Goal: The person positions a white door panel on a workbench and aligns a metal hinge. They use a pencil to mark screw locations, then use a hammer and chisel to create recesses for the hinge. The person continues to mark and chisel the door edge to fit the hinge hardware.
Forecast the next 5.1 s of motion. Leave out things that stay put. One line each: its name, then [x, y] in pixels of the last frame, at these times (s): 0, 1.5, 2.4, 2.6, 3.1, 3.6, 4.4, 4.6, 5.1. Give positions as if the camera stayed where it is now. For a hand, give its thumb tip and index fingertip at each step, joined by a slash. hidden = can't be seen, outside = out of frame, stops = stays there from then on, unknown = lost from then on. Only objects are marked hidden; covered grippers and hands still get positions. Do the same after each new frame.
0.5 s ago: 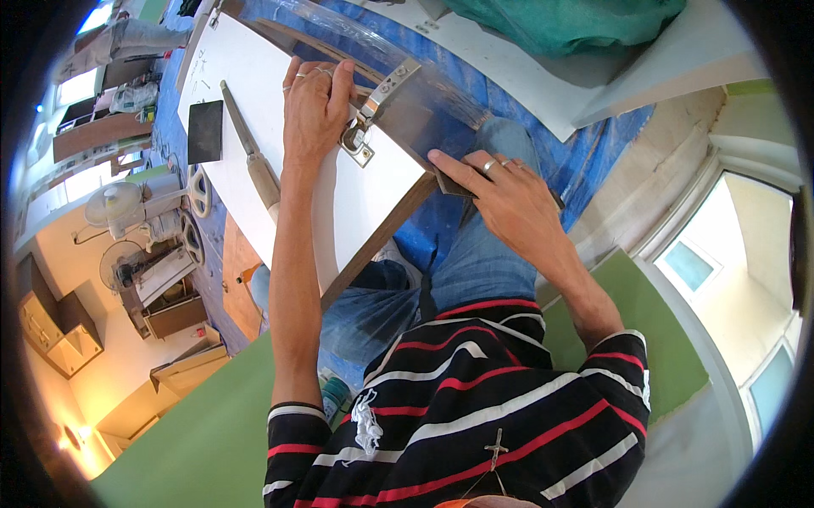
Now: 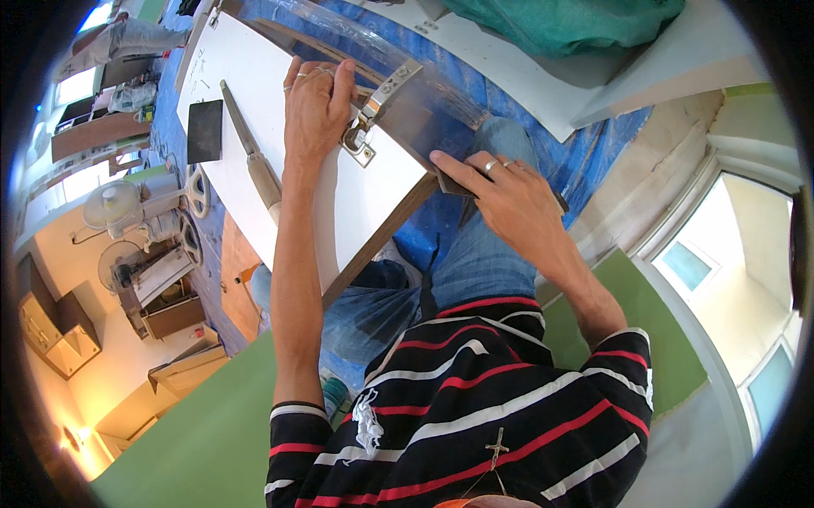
flat dark sanding file: [474, 188] [472, 201] [482, 194] [482, 194] [479, 187] [478, 189] [479, 208] [484, 192] [463, 173]
right hand: [482, 184]/[438, 154] [453, 205]/[435, 166] [478, 195]/[444, 161] [483, 194]/[443, 160] [482, 190]/[440, 153] [478, 191]/[437, 153] [460, 209]/[446, 174] [458, 194]/[455, 166] [444, 173]/[447, 150]

